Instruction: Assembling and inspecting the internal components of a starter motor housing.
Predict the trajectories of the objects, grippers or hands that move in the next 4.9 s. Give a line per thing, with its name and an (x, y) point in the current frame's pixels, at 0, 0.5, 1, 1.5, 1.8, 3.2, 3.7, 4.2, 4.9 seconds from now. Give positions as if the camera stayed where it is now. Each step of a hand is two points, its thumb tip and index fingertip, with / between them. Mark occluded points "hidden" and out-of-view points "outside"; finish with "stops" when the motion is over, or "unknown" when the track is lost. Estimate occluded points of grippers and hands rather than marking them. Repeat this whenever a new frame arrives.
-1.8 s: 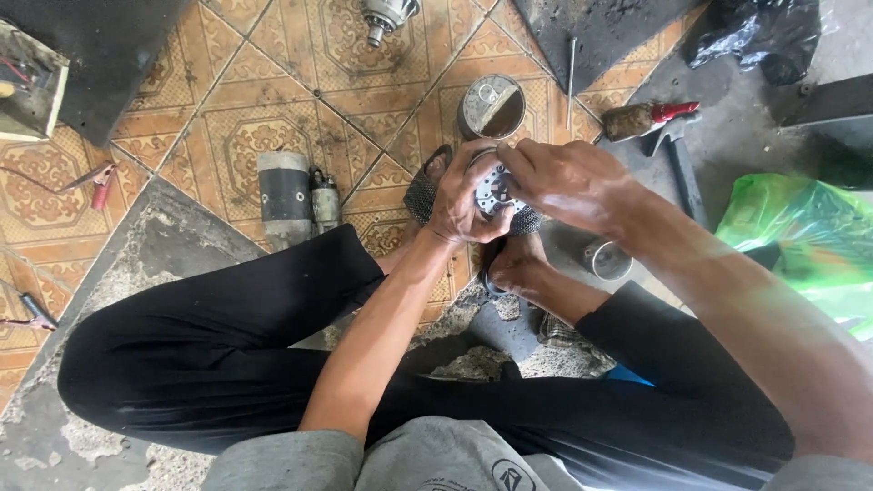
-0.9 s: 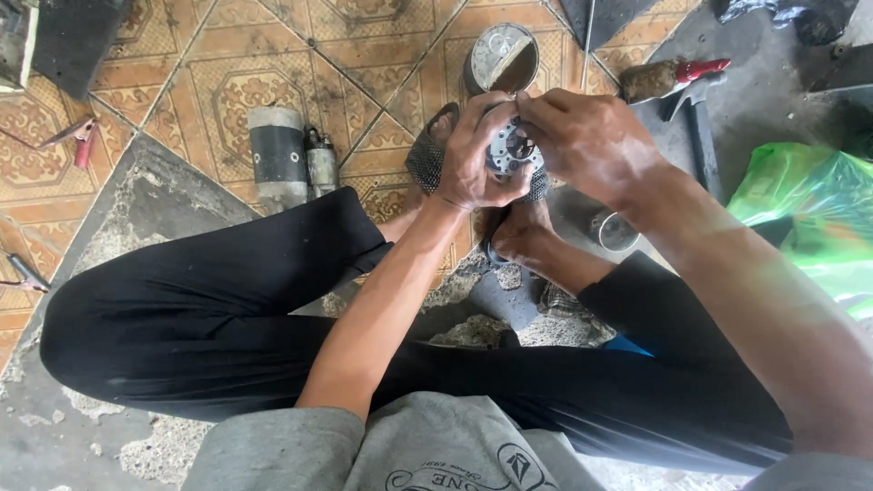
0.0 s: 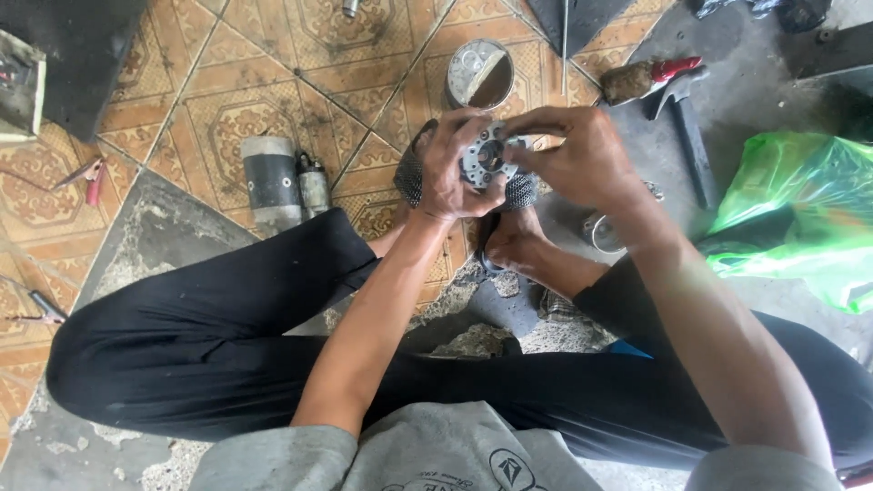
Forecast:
round metal starter motor housing: (490, 157) (492, 151) (486, 167) (487, 177) (485, 184) (480, 173) (488, 160) stops
left hand: (511, 173)/(496, 119) (512, 170)/(496, 115) (509, 181)/(497, 129) (505, 176)/(491, 127) (511, 168)/(501, 137) (505, 177)/(481, 120) (504, 183)/(487, 125) (506, 183)/(489, 126) (511, 181)/(496, 125)
right hand: (511, 160)/(510, 134) (502, 147)/(515, 130) (509, 145)/(477, 150) (490, 125)/(487, 142) (511, 149)/(505, 163) (496, 189)/(499, 206) (509, 160)/(515, 141) (508, 162)/(521, 138) (513, 173)/(501, 159)

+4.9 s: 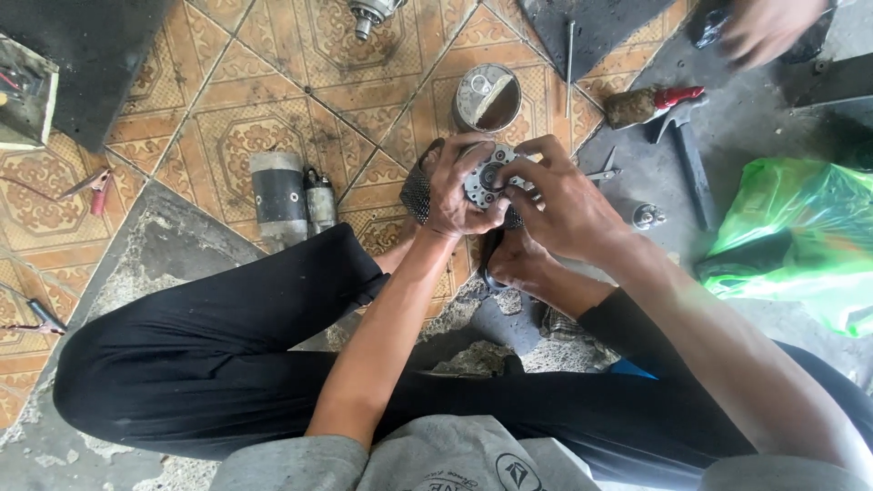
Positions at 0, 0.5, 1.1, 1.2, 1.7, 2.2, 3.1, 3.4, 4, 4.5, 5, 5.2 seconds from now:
right hand: (514, 193)/(502, 180) (514, 191)/(502, 178) (515, 191)/(504, 185) (513, 192)/(502, 187) (513, 181)/(520, 146) (510, 180)/(533, 180) (513, 179)/(528, 182) (536, 167)/(518, 132) (543, 162)/(518, 171) (530, 167)/(515, 170) (535, 190)/(510, 176) (535, 192)/(515, 176)

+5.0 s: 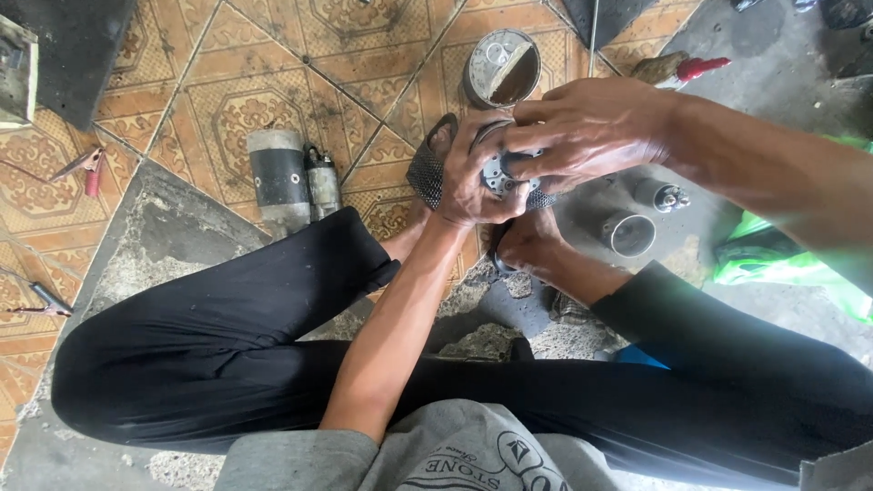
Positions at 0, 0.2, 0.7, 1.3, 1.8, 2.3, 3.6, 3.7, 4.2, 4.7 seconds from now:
folding metal feeler gauge: (630, 144) (630, 144) (630, 144) (630, 144) (630, 144) (630, 144) (619, 152) (612, 153) (627, 117) (536, 132)
right hand: (557, 173)/(531, 157) (557, 174)/(536, 157) (554, 170)/(534, 146) (530, 177)/(524, 156) (511, 202)/(512, 169) (516, 201)/(517, 172) (619, 153)/(642, 147) (618, 149)/(645, 141) (615, 109)/(622, 103) (517, 144)/(538, 125)

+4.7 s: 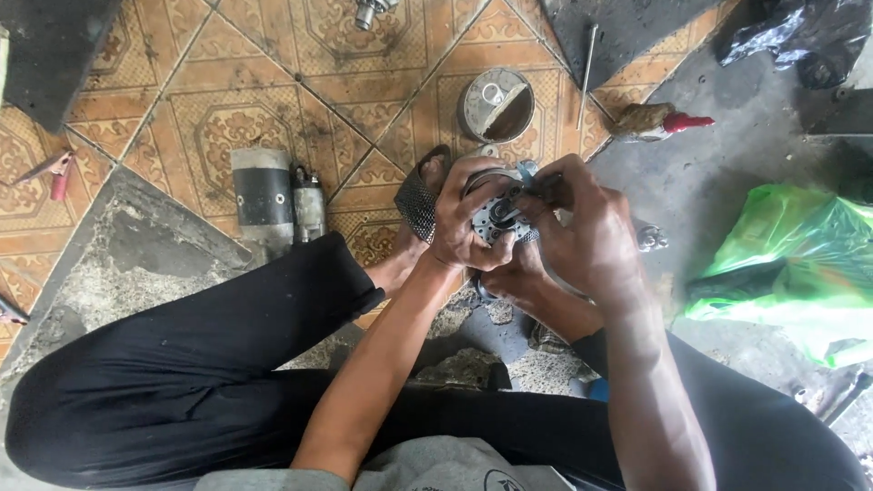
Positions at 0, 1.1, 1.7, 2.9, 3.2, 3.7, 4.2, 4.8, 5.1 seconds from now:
round metal starter motor housing: (502, 209) (501, 214) (501, 215) (498, 210) (502, 211) (503, 213) (510, 218) (508, 225) (509, 227)
folding metal feeler gauge: (533, 192) (539, 194) (531, 190) (544, 198) (544, 179) (523, 199) (519, 213) (498, 230) (495, 233)
left hand: (516, 233)/(513, 180) (515, 236)/(509, 180) (518, 235)/(510, 183) (513, 231)/(512, 178) (514, 231)/(515, 178) (520, 235)/(513, 178) (528, 243)/(519, 185) stops
right hand: (515, 203)/(536, 186) (522, 195)/(539, 187) (511, 200)/(530, 188) (522, 203)/(539, 188) (521, 192)/(532, 178) (545, 204)/(518, 197) (537, 198)/(519, 192) (547, 211)/(519, 203) (549, 205)/(523, 202)

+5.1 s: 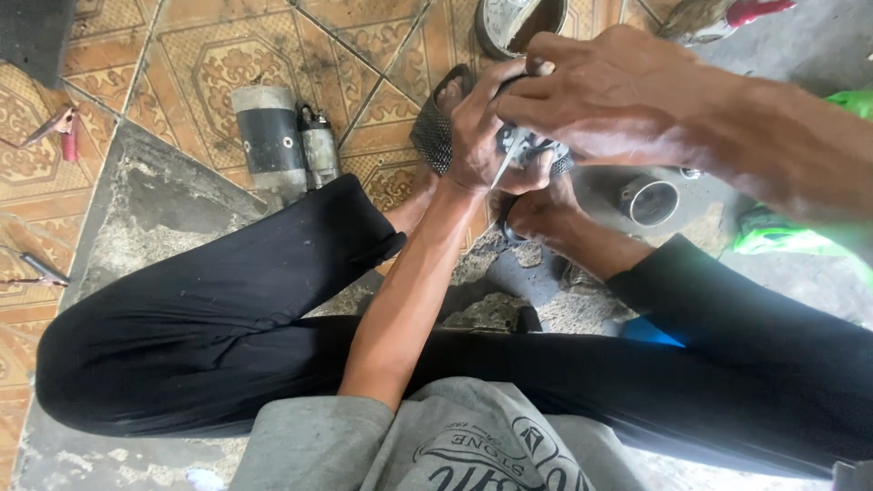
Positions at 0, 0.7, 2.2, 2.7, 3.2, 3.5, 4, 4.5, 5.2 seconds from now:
folding metal feeler gauge: (511, 150) (597, 105) (562, 113) (553, 151) (542, 141) (554, 145) (574, 117) (572, 116) (573, 123)
right hand: (572, 112)/(542, 111) (599, 107)/(594, 106) (572, 133)/(566, 122) (562, 138)/(564, 128) (556, 129)/(558, 122) (556, 126)/(561, 117) (550, 128)/(562, 131) (547, 127)/(554, 131) (539, 132)/(555, 138)

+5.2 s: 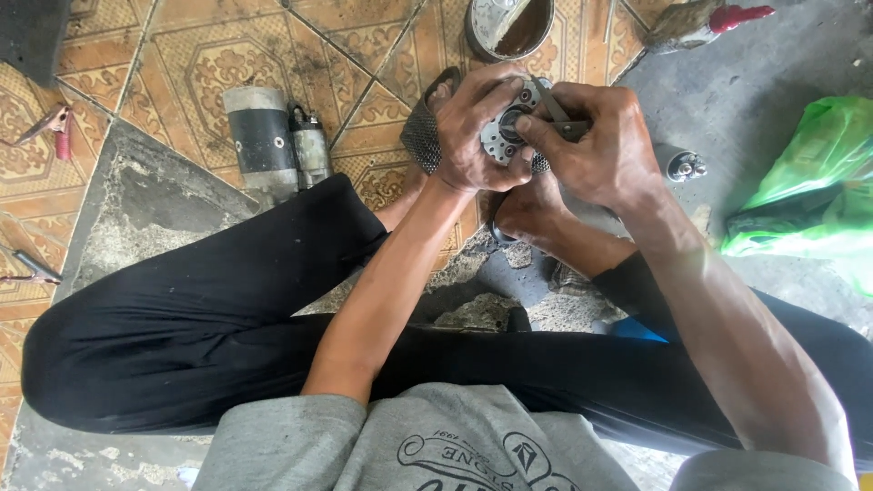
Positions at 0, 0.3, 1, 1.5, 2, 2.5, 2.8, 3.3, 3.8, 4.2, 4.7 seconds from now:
round metal starter motor housing: (514, 124) (513, 122) (506, 123) (515, 122) (506, 123) (511, 125) (511, 135) (513, 136) (510, 304) (510, 304) (470, 270)
folding metal feeler gauge: (561, 120) (557, 115) (546, 109) (622, 71) (559, 105) (562, 110) (568, 123) (689, 110) (657, 122) stops
left hand: (541, 149)/(524, 87) (540, 147)/(524, 83) (530, 142)/(516, 82) (534, 142)/(521, 83) (524, 144)/(513, 84) (504, 155)/(510, 81) (496, 155)/(509, 84) (504, 149)/(508, 92) outside/(332, 477) outside/(286, 483) (304, 282)/(286, 241)
right hand: (526, 129)/(542, 135) (525, 126)/(541, 135) (518, 125)/(528, 132) (582, 80)/(588, 93) (531, 110)/(548, 106) (528, 103)/(545, 99) (527, 108)/(542, 107) (679, 114)/(671, 108) (617, 195)/(615, 178) (493, 161)/(480, 176) (521, 82)/(529, 52)

